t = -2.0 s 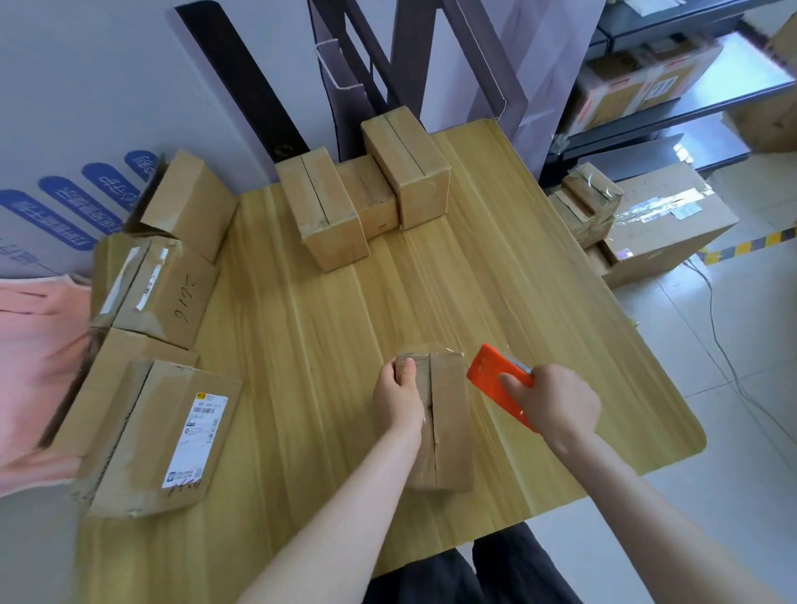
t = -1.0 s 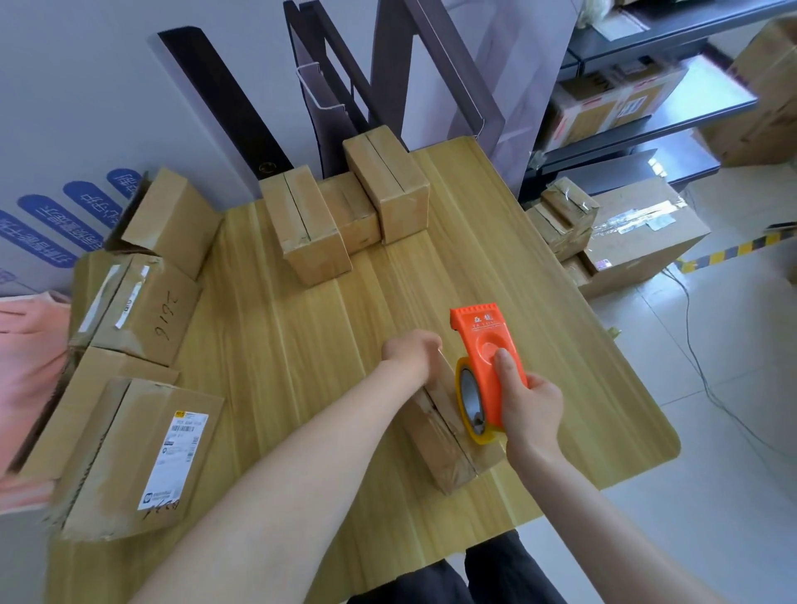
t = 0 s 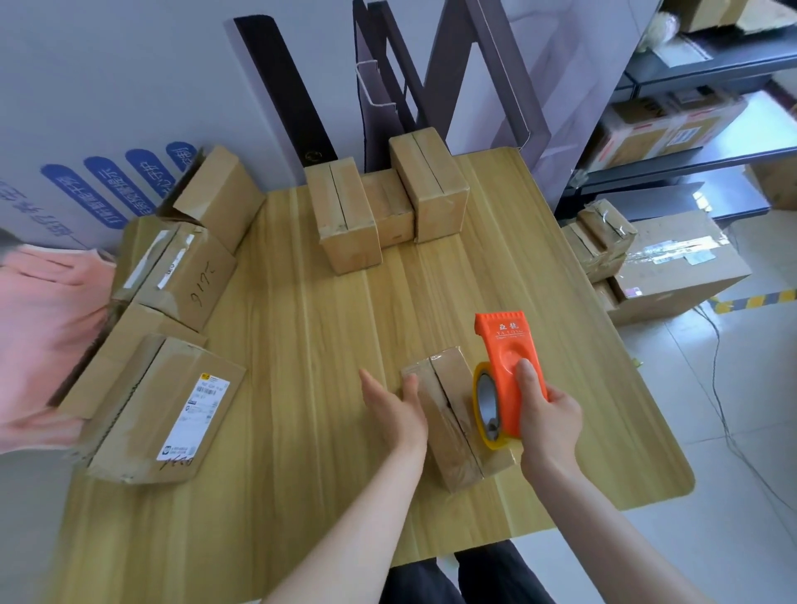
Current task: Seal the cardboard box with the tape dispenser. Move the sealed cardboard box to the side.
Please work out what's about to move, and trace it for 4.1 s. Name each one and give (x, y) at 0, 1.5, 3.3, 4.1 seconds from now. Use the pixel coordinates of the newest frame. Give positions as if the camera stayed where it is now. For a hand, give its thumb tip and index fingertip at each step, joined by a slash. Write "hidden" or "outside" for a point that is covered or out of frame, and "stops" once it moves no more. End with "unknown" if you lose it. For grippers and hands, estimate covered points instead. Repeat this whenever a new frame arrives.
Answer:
orange tape dispenser: (507, 377) (513, 336) hidden (398, 308)
small plain cardboard box: (453, 417) (378, 343) (294, 226) (294, 226)
cardboard box with torn white label strips: (174, 270) (174, 270) hidden (188, 215)
left hand: (409, 376)/(363, 371) (383, 358)/(368, 376) unknown
right hand: (524, 358)/(513, 396) (525, 314)/(522, 348) unknown

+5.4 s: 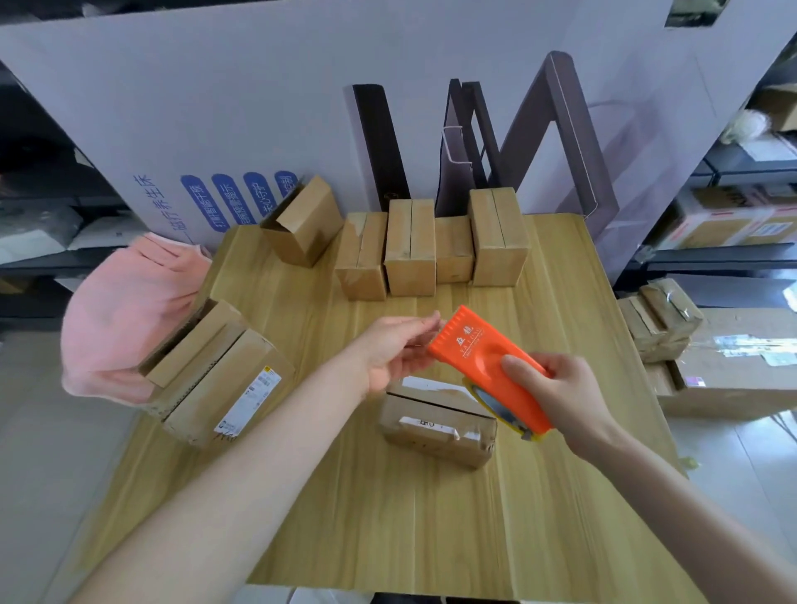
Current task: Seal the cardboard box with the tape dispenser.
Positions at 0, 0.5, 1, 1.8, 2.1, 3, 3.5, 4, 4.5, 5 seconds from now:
orange tape dispenser: (492, 371) (480, 394) (535, 417) (519, 420) (521, 425) (547, 430) (569, 450) (584, 310) (601, 143) outside
cardboard box with torn white label strips: (438, 421) (438, 421) (438, 421) (437, 417) (436, 415) (441, 413) (440, 418) (420, 409) hidden hidden
left hand: (446, 322)/(447, 330) (346, 347)/(352, 336) (374, 381)/(371, 381) (368, 390)/(373, 384) (469, 377)/(471, 380) (467, 380)/(459, 397) (478, 401)/(466, 398) (442, 373)/(431, 367) (494, 97)/(520, 128) outside
right hand: (500, 361)/(504, 383) (486, 385)/(499, 401) (522, 399)/(551, 412) (511, 405)/(538, 416) (515, 409)/(539, 420) (532, 408)/(563, 416) (556, 416)/(582, 431) (585, 278)/(604, 319) (610, 111)/(644, 157) outside

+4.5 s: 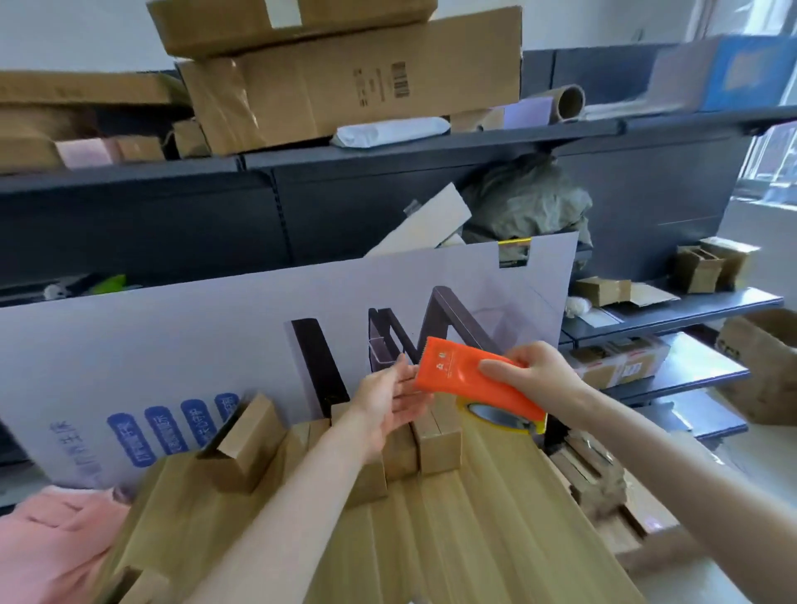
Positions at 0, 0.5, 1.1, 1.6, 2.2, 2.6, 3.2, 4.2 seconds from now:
orange tape dispenser: (481, 381) (470, 254) (447, 285) (444, 308) (447, 442) outside outside outside
left hand: (404, 356)/(426, 374) (391, 216)/(409, 233) (380, 260)/(392, 261) (363, 261)/(385, 287) (385, 406)/(386, 402) (380, 535)/(385, 532) (408, 578)/(412, 583) (413, 589)/(414, 583)
right hand: (479, 361)/(509, 388) (479, 234)/(489, 259) (459, 268)/(472, 295) (457, 293)/(468, 318) (448, 434)/(470, 445) outside outside outside

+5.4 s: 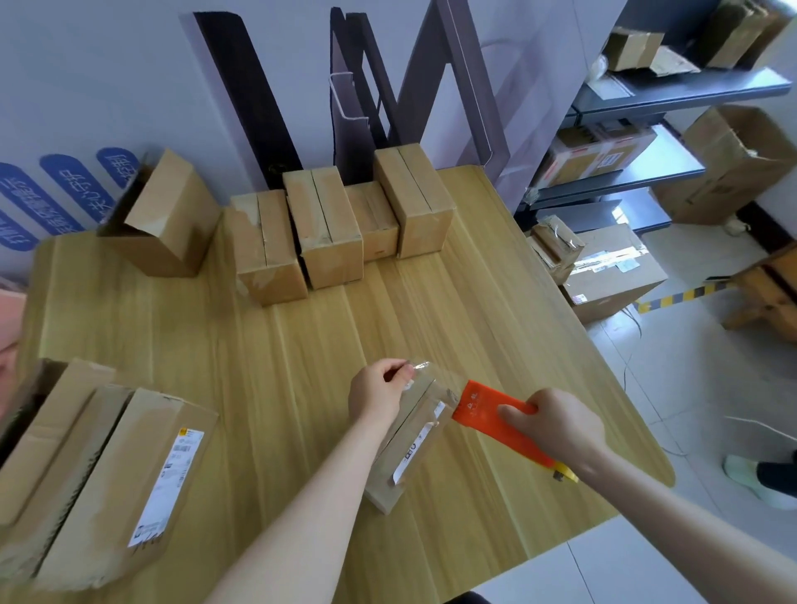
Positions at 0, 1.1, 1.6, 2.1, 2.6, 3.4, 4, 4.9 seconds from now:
orange tape dispenser: (506, 425) (505, 405) (501, 400) (538, 372) (536, 369) (538, 362) (537, 370) (627, 337)
cardboard box with torn white label strips: (405, 433) (415, 439) (418, 442) (451, 423) (468, 429) (469, 427) (448, 429) (415, 423)
left hand: (409, 365)/(409, 364) (399, 369)/(402, 372) (398, 367)/(403, 372) (398, 374)/(397, 377) (441, 362)/(442, 346) (445, 358)/(419, 316) (418, 377)/(372, 346) (424, 390)/(398, 381)
right hand: (503, 400)/(532, 422) (499, 379)/(530, 398) (499, 377)/(528, 394) (529, 353)/(561, 372) (530, 348)/(561, 368) (532, 341)/(561, 360) (529, 351)/(560, 373) (631, 319)/(642, 339)

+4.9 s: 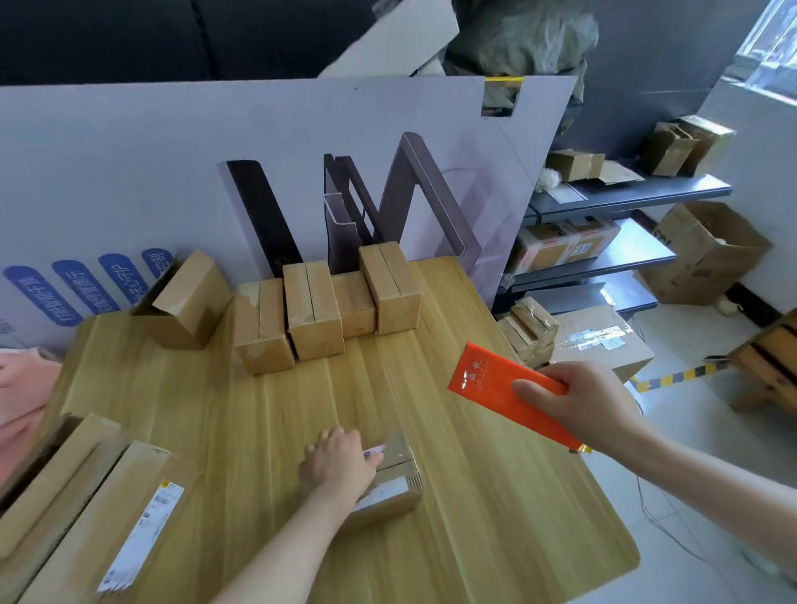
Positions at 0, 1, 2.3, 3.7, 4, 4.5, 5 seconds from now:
orange tape dispenser: (517, 396) outside outside (468, 459) (454, 462) (437, 449) (430, 433)
left hand: (378, 450)/(358, 443) outside outside (349, 406)/(347, 406) (346, 412)/(344, 414) (354, 418)/(346, 407) (350, 418)/(344, 409)
right hand: (516, 380)/(531, 398) outside outside/(617, 15) (467, 444)/(487, 465) (453, 445)/(479, 468) (433, 429)/(460, 449) (429, 418)/(451, 428)

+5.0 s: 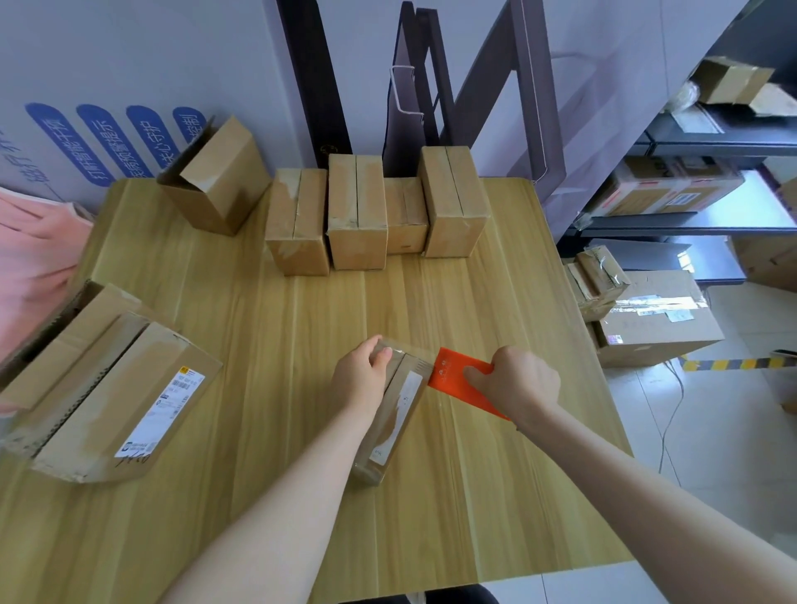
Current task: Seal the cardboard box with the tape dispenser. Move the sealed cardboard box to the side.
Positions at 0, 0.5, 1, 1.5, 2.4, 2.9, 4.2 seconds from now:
orange tape dispenser: (471, 382) (462, 379) (499, 362) (511, 387) (477, 401) (483, 391) (332, 301)
cardboard box with torn white label strips: (389, 410) (402, 415) (429, 412) (432, 412) (425, 408) (421, 403) (222, 264)
left hand: (383, 345)/(377, 333) (379, 353)/(365, 343) (415, 353)/(419, 333) (416, 361)/(420, 335) (394, 370)/(370, 343) (416, 402)/(395, 402) (214, 261)/(215, 268)
right hand: (473, 365)/(497, 382) (458, 361)/(479, 378) (505, 346)/(524, 381) (522, 372)/(536, 404) (481, 386)/(491, 421) (484, 375)/(497, 412) (333, 286)/(338, 316)

